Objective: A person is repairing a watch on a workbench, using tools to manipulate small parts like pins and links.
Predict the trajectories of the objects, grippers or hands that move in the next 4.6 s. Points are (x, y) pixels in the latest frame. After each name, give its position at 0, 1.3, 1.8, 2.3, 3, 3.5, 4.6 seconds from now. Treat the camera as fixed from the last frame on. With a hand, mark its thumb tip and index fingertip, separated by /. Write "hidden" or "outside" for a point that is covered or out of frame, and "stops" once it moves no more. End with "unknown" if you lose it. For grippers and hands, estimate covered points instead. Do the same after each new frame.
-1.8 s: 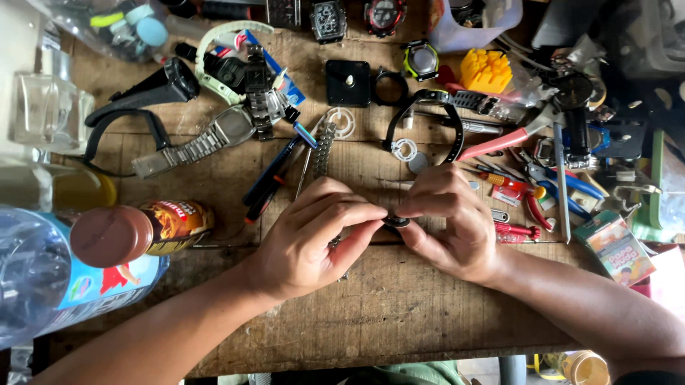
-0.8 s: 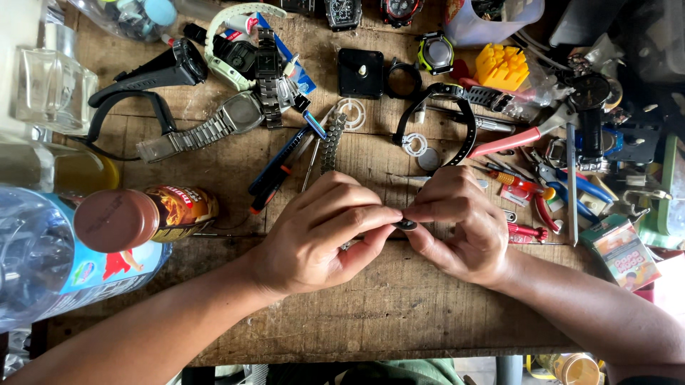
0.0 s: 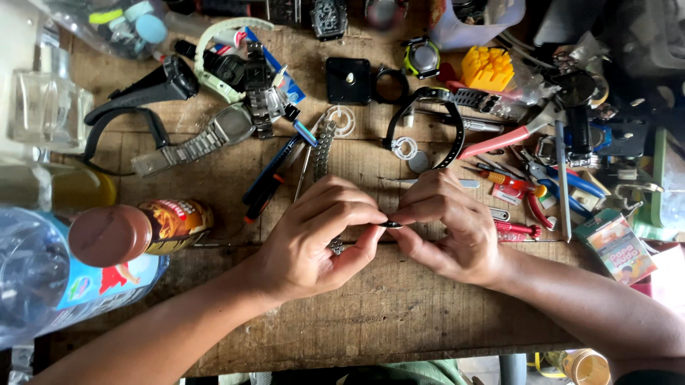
small round watch movement with dial: (391, 225) (388, 210) (387, 212) (381, 208) (368, 196) (363, 196) (366, 213)
left hand: (383, 229)/(383, 222) (388, 217)/(385, 210) (385, 216)/(383, 213) (382, 212)/(379, 210) (358, 205)/(346, 200) (358, 207)/(345, 187) (363, 214)/(343, 195)
right hand: (398, 235)/(396, 219) (402, 216)/(401, 207) (402, 217)/(401, 208) (393, 218)/(396, 210) (390, 200)/(389, 188) (387, 209)/(386, 197) (397, 212)/(402, 198)

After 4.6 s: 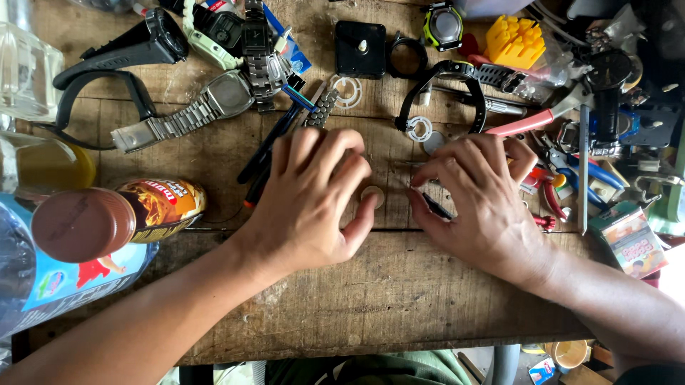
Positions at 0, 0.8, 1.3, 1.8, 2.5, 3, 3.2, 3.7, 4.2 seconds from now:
metal tweezers: (415, 165) (460, 167) (462, 166) (470, 166) (448, 162) (432, 153) (425, 157) (417, 162) (413, 162)
left hand: (375, 198)/(355, 176) (382, 189)/(354, 161) (386, 196)/(367, 172) (387, 205)/(372, 164) (383, 215)/(380, 150) (381, 214)/(371, 153) (379, 213)/(372, 151) (380, 214)/(366, 155) (379, 216)/(362, 162)
right hand: (411, 197)/(418, 182) (481, 174)/(484, 166) (471, 171)/(468, 157) (490, 164)/(496, 160) (451, 168)/(448, 152) (445, 156)/(441, 146) (442, 158)/(437, 151) (427, 166)/(423, 156) (423, 165)/(419, 155)

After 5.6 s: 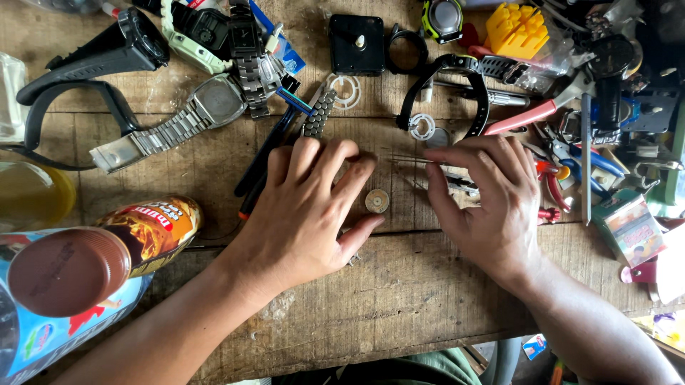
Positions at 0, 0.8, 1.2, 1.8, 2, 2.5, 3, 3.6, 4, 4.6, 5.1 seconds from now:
metal tweezers: (424, 160) (411, 165) (412, 166) (410, 164) (409, 164) (409, 165) (418, 164) (430, 179) (429, 180) (448, 167) (430, 229)
left hand: (380, 222)/(364, 165) (377, 222)/(357, 175) (375, 220)/(356, 177) (375, 218)/(359, 164) (376, 218)/(360, 162) (374, 218)/(360, 164) (389, 217)/(373, 157) (400, 195)/(392, 186) (392, 188)/(388, 190) (401, 195)/(400, 190) (408, 271)/(413, 266)
right hand: (435, 164)/(429, 152) (421, 166)/(420, 162) (421, 168)/(421, 163) (423, 165)/(420, 160) (420, 167)/(418, 159) (419, 168)/(417, 161) (427, 171)/(423, 160) (438, 184)/(432, 175) (437, 185)/(431, 176) (462, 177)/(471, 162) (442, 231)/(428, 217)

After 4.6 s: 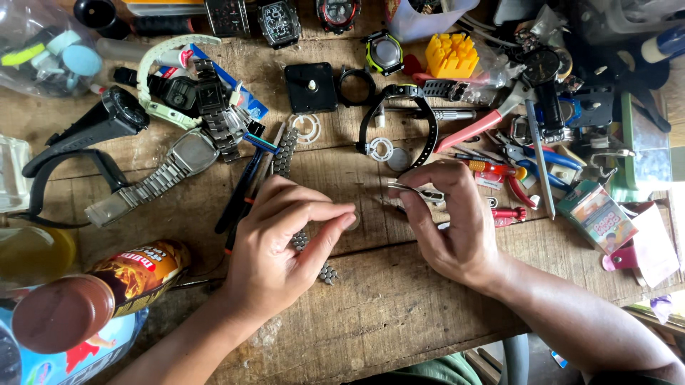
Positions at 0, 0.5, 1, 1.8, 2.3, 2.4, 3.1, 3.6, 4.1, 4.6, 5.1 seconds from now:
metal tweezers: (396, 187) (384, 245) (375, 263) (370, 273) (371, 270) (372, 261) (375, 225) (375, 223) (377, 213) (381, 206) (381, 207)
left hand: (351, 218)/(350, 213) (366, 285)/(372, 280) (357, 304)/(369, 293) (356, 307)/(369, 301) (354, 304)/(371, 290) (351, 296)/(370, 274) (357, 245)/(356, 236) (354, 239)/(350, 235) (342, 228)/(336, 210) (343, 237)/(330, 210) (356, 246)/(314, 209)
right hand: (410, 194)/(414, 180) (394, 245)/(381, 234) (385, 251)/(366, 249) (383, 262)/(361, 262) (386, 263)/(369, 260) (385, 251)/(372, 250) (391, 224)/(376, 218) (390, 220)/(375, 215) (389, 212)/(380, 205) (383, 212)/(368, 206) (382, 207)/(369, 206)

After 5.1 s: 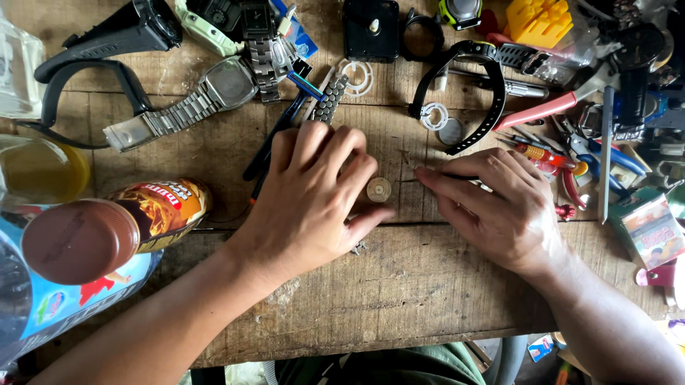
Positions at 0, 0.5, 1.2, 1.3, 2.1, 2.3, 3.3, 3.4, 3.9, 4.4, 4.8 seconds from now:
metal tweezers: (435, 179) (434, 180) (425, 183) (424, 183) (424, 184) (423, 185) (422, 184) (422, 183) (416, 191) (423, 189) (423, 190)
left hand: (395, 217)/(358, 168) (386, 208)/(361, 173) (381, 204)/(368, 178) (382, 205)/(369, 178) (380, 202)/(367, 184) (378, 202)/(367, 186) stops
right hand: (435, 178)/(422, 175) (432, 177)/(417, 176) (425, 185)/(410, 180) (424, 185)/(409, 180) (423, 183)/(408, 179) (420, 184)/(408, 179) (417, 184)/(409, 182) (421, 179)/(409, 179) (434, 195)/(427, 185) (416, 196)/(400, 185) (413, 195)/(398, 188)

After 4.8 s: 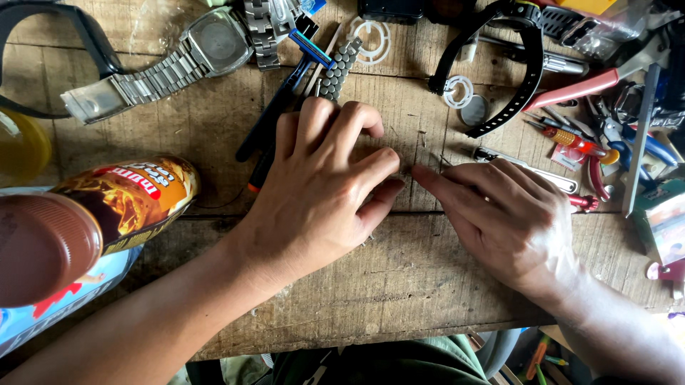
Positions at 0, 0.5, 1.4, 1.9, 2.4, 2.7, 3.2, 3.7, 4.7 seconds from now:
metal tweezers: (447, 175) (452, 186) (457, 192) (458, 191) (459, 188) (459, 185) (456, 182) (459, 171) (455, 171)
right hand: (434, 180)/(418, 172) (430, 182)/(419, 177) (440, 190)/(417, 175) (446, 190)/(416, 174) (438, 186)/(421, 174) (438, 181)/(418, 170) (441, 179)/(416, 170) (442, 166)/(424, 164) (438, 163)/(418, 165)

